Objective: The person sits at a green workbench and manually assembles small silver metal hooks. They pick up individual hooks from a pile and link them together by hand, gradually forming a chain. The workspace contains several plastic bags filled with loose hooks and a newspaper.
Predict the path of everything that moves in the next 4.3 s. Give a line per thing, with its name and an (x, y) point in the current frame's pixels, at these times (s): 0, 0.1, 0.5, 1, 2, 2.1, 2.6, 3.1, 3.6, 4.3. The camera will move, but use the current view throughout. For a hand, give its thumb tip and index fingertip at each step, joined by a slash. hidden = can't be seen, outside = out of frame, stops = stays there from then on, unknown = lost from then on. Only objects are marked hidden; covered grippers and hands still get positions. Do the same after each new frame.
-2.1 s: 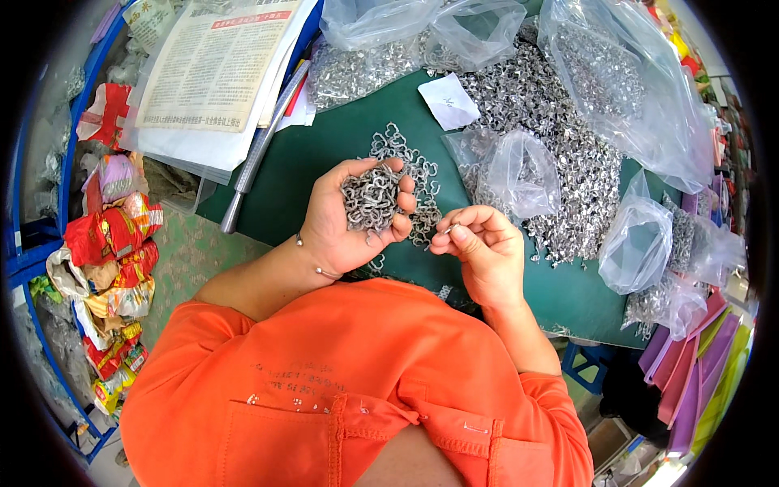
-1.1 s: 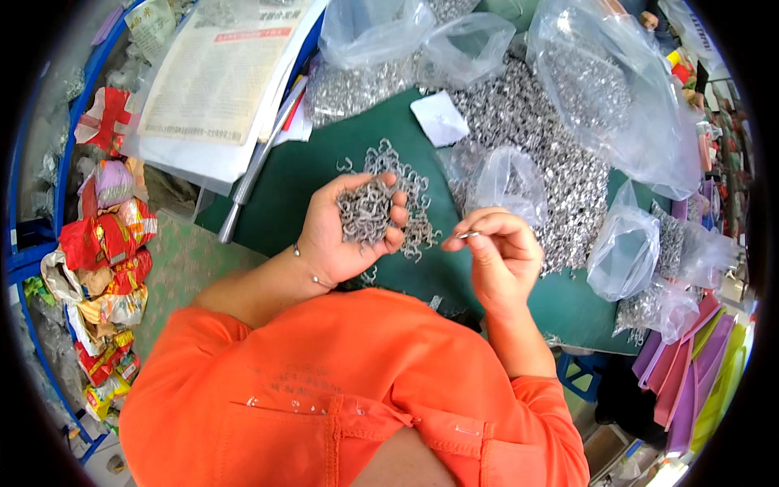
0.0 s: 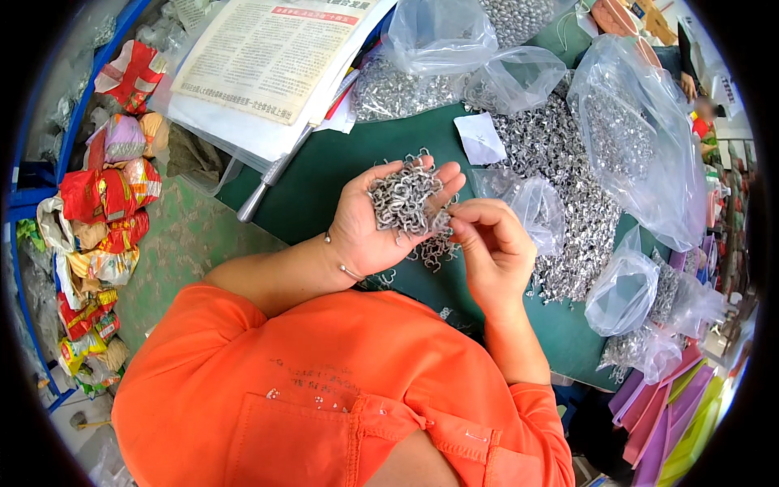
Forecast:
handful of silver metal hooks: (403, 200) (409, 208) (406, 209) (408, 210) (413, 213) stops
small silver metal hook: (449, 205) (450, 213) (461, 197) (464, 212) hidden hidden hidden hidden hidden hidden
small silver metal hook: hidden hidden hidden hidden hidden (459, 219) (458, 219) (457, 221) (466, 221) (498, 231)
left hand: (396, 163)/(427, 156) (401, 169)/(431, 170) (402, 168)/(432, 170) (403, 169)/(435, 169) (410, 174)/(444, 177) stops
right hand: (454, 222)/(458, 215) (460, 217)/(461, 210) (470, 210)/(471, 200) (469, 221)/(475, 217) (453, 229)/(455, 220) (462, 225)/(468, 213) (462, 228)/(463, 206) (460, 229)/(475, 201) (469, 234)/(474, 222) (501, 244)/(514, 235)

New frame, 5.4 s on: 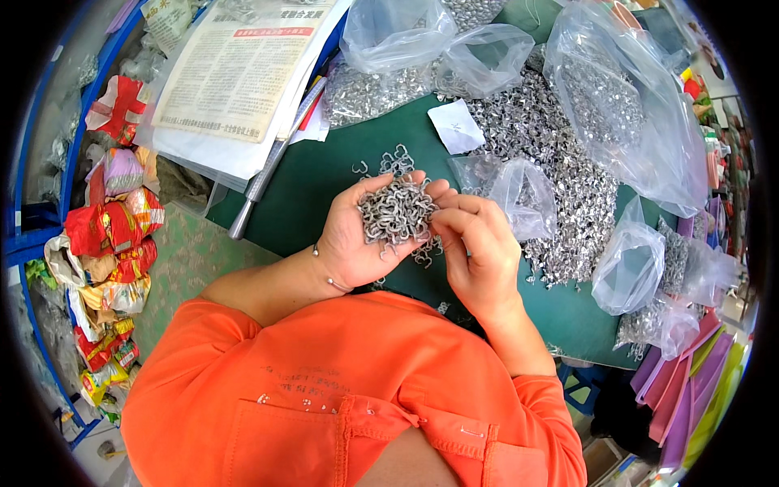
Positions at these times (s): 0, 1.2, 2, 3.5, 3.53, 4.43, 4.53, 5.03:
small silver metal hook: hidden (422, 220) (439, 218) hidden hidden hidden hidden hidden
right hand: (442, 225)/(442, 214) (427, 232)/(431, 214) (448, 224)/(445, 218) (441, 229)/(449, 225) (442, 230)/(450, 225) (425, 232)/(436, 221) (431, 231)/(447, 218) (529, 202)/(536, 196)

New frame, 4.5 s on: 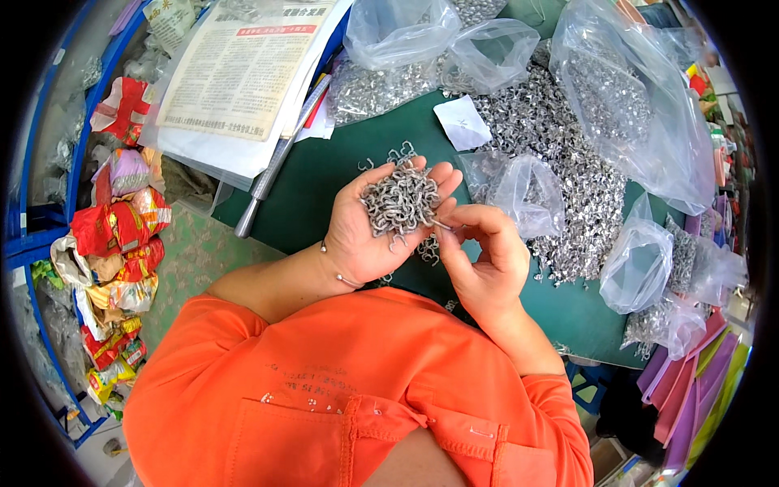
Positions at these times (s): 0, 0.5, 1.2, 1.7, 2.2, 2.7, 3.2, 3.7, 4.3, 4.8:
small silver metal hook: hidden hidden (447, 220) (480, 210) hidden hidden hidden hidden hidden hidden
right hand: (439, 229)/(454, 216) (537, 200)/(544, 193) (448, 229)/(447, 217) (476, 217)/(481, 207) (524, 60)/(524, 49) (427, 223)/(434, 209) (454, 216)/(454, 205) (451, 219)/(474, 202) (486, 213)/(487, 195) (451, 222)/(462, 213)

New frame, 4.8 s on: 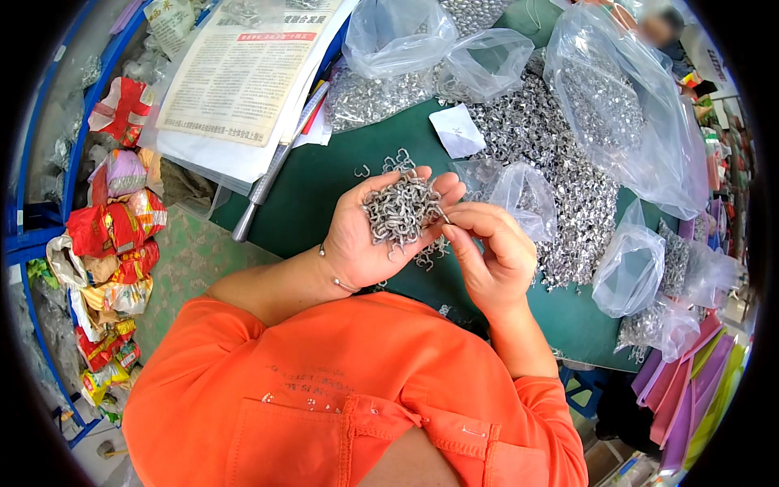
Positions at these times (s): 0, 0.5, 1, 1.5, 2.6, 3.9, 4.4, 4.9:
handful of silver metal hooks: (400, 211) (400, 210) (404, 212) (417, 232) (403, 220) (395, 213) (401, 219) (403, 215)
small silver metal hook: (443, 217) (456, 226) hidden hidden hidden hidden hidden hidden
left hand: (391, 171)/(422, 168) (392, 171)/(423, 167) (401, 176)/(425, 168) (413, 183)/(452, 192) (397, 183)/(434, 180) (394, 177)/(427, 173) (399, 179)/(437, 173) (400, 178)/(433, 171)
right hand: (445, 228)/(455, 219) (457, 236)/(466, 225) (518, 58)/(519, 45) (428, 202)/(411, 188) (452, 223)/(480, 181) (451, 184)/(441, 161) (436, 222)/(440, 213) (445, 224)/(449, 216)

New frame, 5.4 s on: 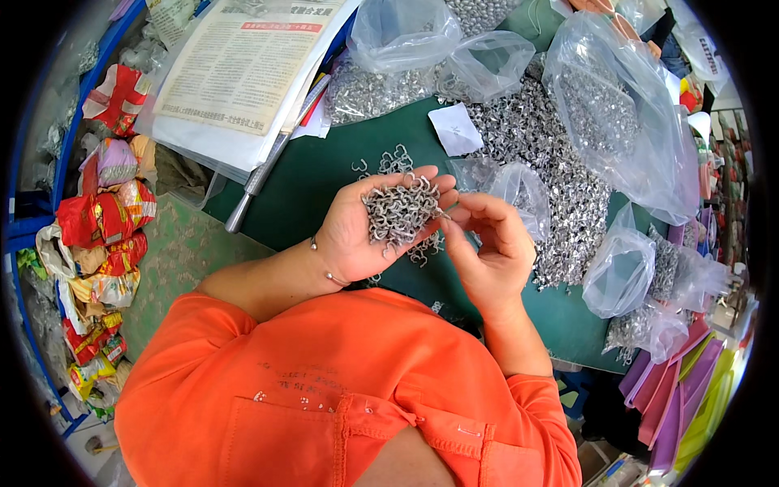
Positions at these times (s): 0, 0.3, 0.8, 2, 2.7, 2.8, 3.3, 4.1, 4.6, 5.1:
small silver metal hook: hidden hidden hidden (442, 208) (456, 213) (453, 210) (450, 208) (459, 214) (530, 75) hidden
left hand: (397, 176)/(431, 168) (398, 176)/(431, 170) (392, 174)/(427, 170) (402, 180)/(442, 178) (403, 182)/(443, 179) (403, 183)/(443, 180) (404, 184)/(443, 181) (403, 183)/(444, 182) (405, 181)/(441, 180) (395, 175)/(433, 173)
right hand: (446, 220)/(460, 201) (450, 219)/(470, 199) (462, 156)/(455, 137) (450, 213)/(456, 201) (455, 222)/(468, 207) (462, 218)/(465, 209) (463, 222)/(471, 214) (473, 223)/(486, 218) (530, 83)/(540, 81) (431, 216)/(431, 197)

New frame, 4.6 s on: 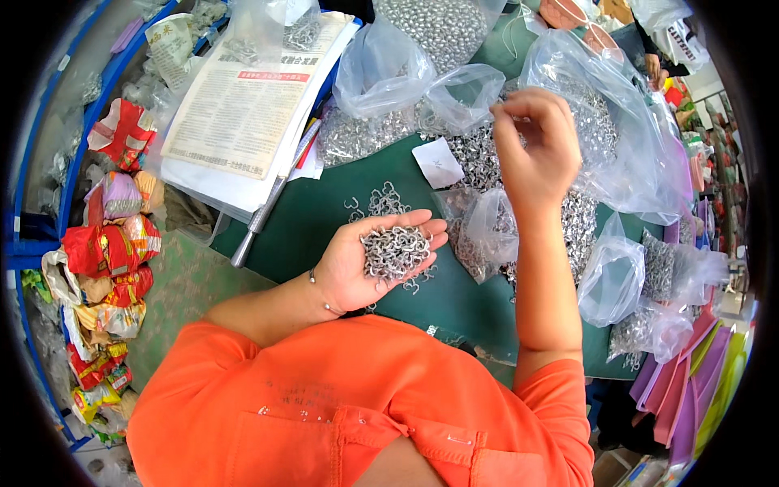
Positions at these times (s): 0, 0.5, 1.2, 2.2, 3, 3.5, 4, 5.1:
small silver metal hook: hidden hidden (423, 232) (427, 243) (454, 235) (518, 216) hidden hidden
right hand: (498, 114)/(505, 111) (416, 246)/(414, 228) (431, 235)/(435, 225) (427, 252)/(453, 217) (464, 238)/(469, 232) (526, 219)/(523, 209) (480, 242)/(481, 229) (440, 252)/(440, 243)

